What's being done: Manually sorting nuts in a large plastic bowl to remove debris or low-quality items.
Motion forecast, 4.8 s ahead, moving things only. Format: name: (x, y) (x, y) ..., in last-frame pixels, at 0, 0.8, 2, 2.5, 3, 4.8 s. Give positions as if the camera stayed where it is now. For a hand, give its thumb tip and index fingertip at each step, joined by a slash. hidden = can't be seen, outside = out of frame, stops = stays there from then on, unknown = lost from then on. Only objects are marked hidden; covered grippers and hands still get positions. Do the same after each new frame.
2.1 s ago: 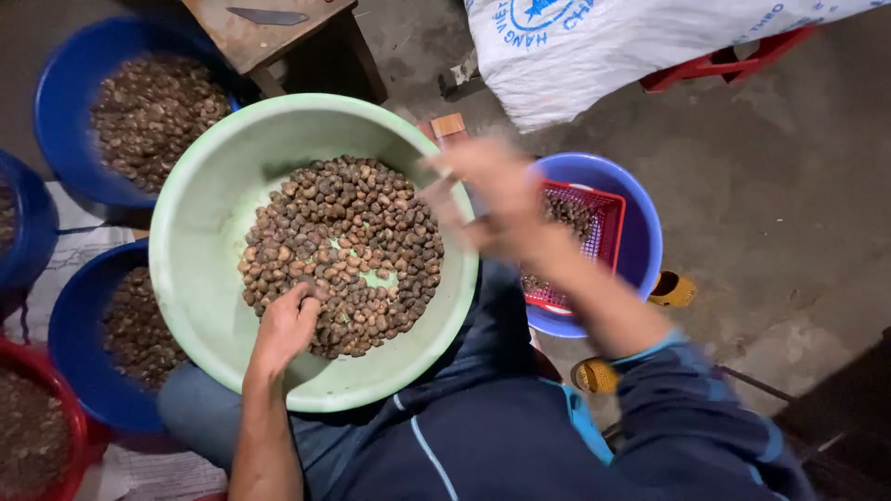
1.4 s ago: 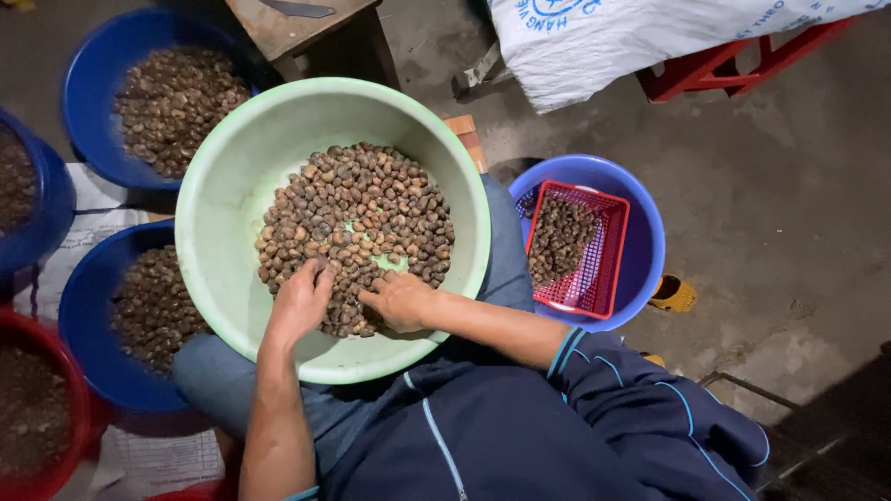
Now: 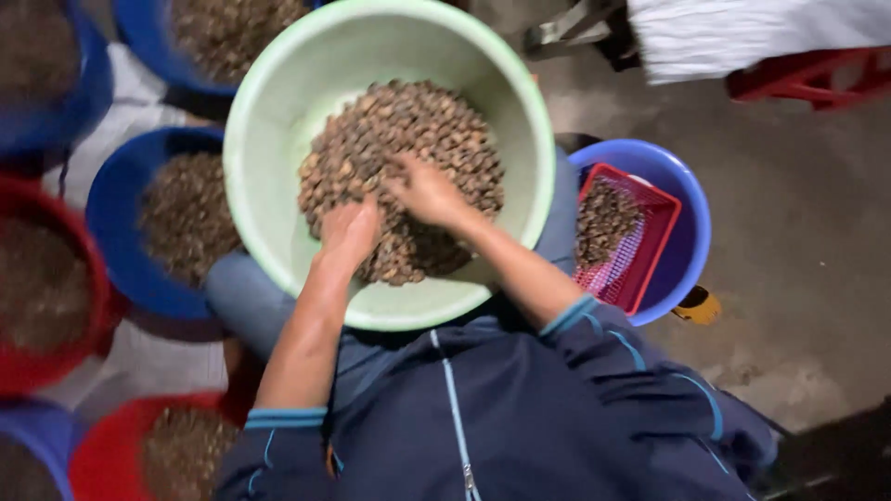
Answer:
handful of brown nuts: hidden (350, 206) (358, 203) (400, 204) (600, 214) hidden
left hand: (373, 219)/(364, 208) (344, 185)/(361, 185) (358, 178)/(359, 184) (416, 192)/(414, 179) (373, 209)/(370, 203) (375, 218)/(367, 214)
right hand: (390, 189)/(392, 162) (388, 198)/(396, 185) (373, 226)/(389, 224) (409, 163)/(386, 180) (616, 178)/(600, 186) unknown

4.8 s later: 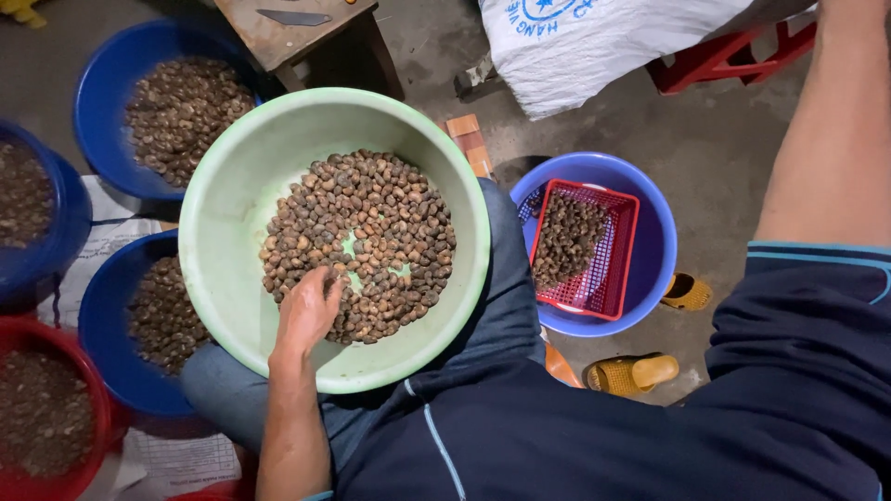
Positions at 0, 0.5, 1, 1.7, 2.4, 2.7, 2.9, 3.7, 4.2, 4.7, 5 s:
left hand: (338, 276)/(332, 274) (340, 277)/(331, 275) (331, 280)/(323, 272) (332, 286)/(322, 274) (334, 276)/(332, 274) (337, 267)/(352, 281) (349, 269)/(345, 275) (344, 292)/(331, 280) (313, 257)/(322, 256) (350, 279)/(352, 272) (359, 303)/(350, 284)

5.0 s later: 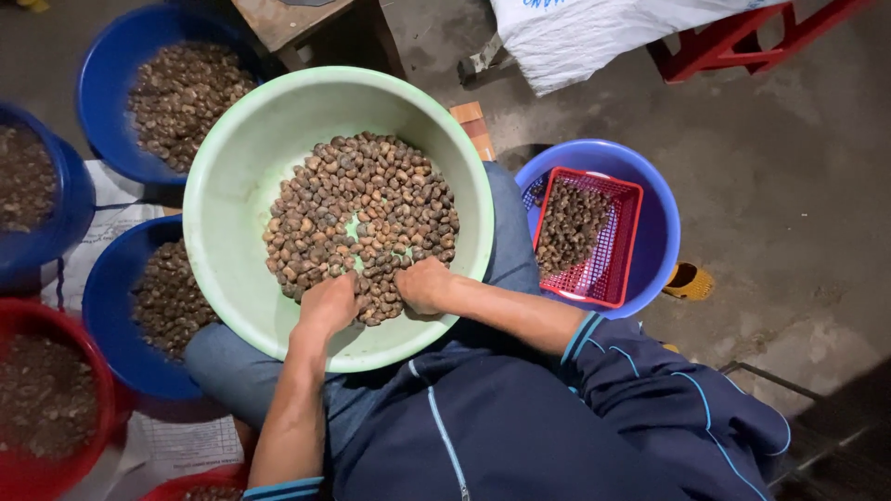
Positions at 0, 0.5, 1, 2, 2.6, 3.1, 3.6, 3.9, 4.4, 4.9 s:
handful of brown nuts: hidden hidden (294, 267) hidden (319, 238) (381, 224) (569, 231) hidden hidden hidden
left hand: (359, 297)/(351, 278) (360, 297)/(350, 286) (279, 243)/(296, 252) (319, 235)/(307, 228) (276, 218)/(284, 206) (300, 250)/(285, 239) (312, 253)/(293, 235) (303, 246)/(294, 234) (283, 222)/(293, 217) (305, 239)/(304, 233)
right hand: (413, 296)/(406, 278) (419, 293)/(420, 276) (378, 271)/(382, 280) (372, 214)/(378, 196) (329, 208)/(311, 219) (369, 185)/(364, 201) (570, 210)/(568, 216) (573, 222)/(590, 209) (390, 187)/(380, 169) (346, 214)/(340, 207)

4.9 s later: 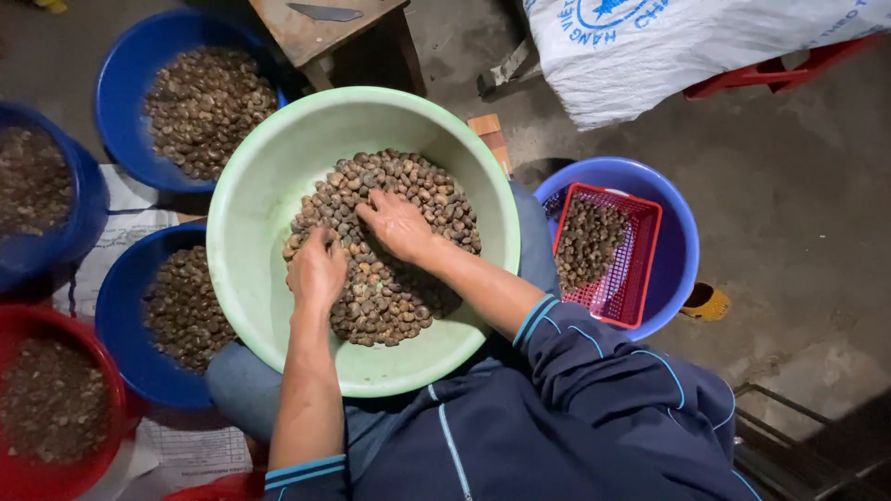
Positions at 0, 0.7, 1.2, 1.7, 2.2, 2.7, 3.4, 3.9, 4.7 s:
left hand: (332, 245)/(330, 238) (342, 251)/(323, 248) (322, 230)/(336, 229) (322, 229)/(328, 226) (338, 242)/(318, 232) (326, 233)/(323, 231) (349, 218)/(342, 212) (281, 214)/(307, 203) (346, 226)/(336, 218)
right hand: (372, 221)/(367, 214) (369, 215)/(366, 211) (363, 247)/(365, 227) (366, 239)/(374, 226) (372, 174)/(369, 185) (373, 232)/(378, 233) (375, 186)/(371, 199) (346, 200)/(357, 194) (373, 172)/(373, 188)

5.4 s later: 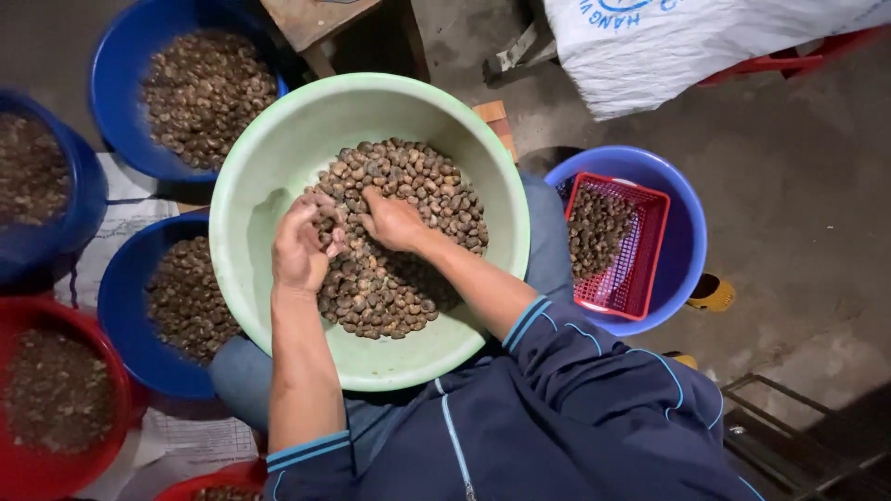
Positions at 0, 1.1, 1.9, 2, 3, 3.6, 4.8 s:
handful of brown nuts: hidden (423, 233) (432, 223) (479, 214) (599, 252) hidden hidden
left hand: (313, 206)/(326, 202) (361, 214)/(356, 211) (409, 281)/(412, 273) (439, 307)/(439, 299) (429, 334)/(427, 318) (397, 245)/(396, 239) (341, 238)/(326, 231)
right hand: (365, 218)/(369, 208) (415, 201)/(408, 218) (430, 185)/(417, 201) (477, 172)/(464, 186) (611, 234)/(602, 231) (570, 186)/(572, 177) (398, 195)/(396, 197)

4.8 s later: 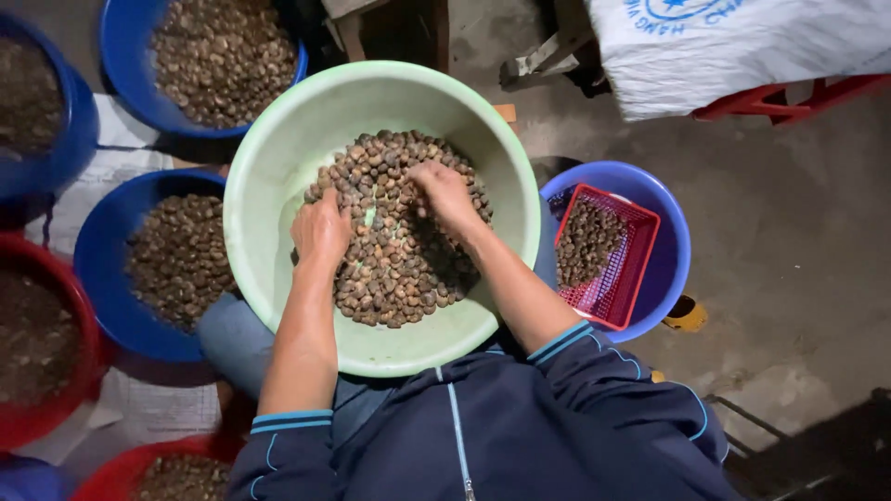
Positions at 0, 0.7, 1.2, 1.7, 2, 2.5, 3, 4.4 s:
left hand: (345, 210)/(331, 200) (350, 205)/(342, 199) (349, 202)/(338, 202) (337, 189)/(337, 194) (360, 223)/(347, 212) (363, 225)/(346, 211) (364, 227)/(345, 212) (362, 210)/(359, 193)
right hand: (412, 172)/(408, 175) (397, 211)/(405, 205) (396, 183)/(397, 202) (417, 221)/(419, 214) (402, 226)/(406, 217) (395, 218)/(407, 212) (405, 171)/(402, 193) (416, 220)/(424, 207)

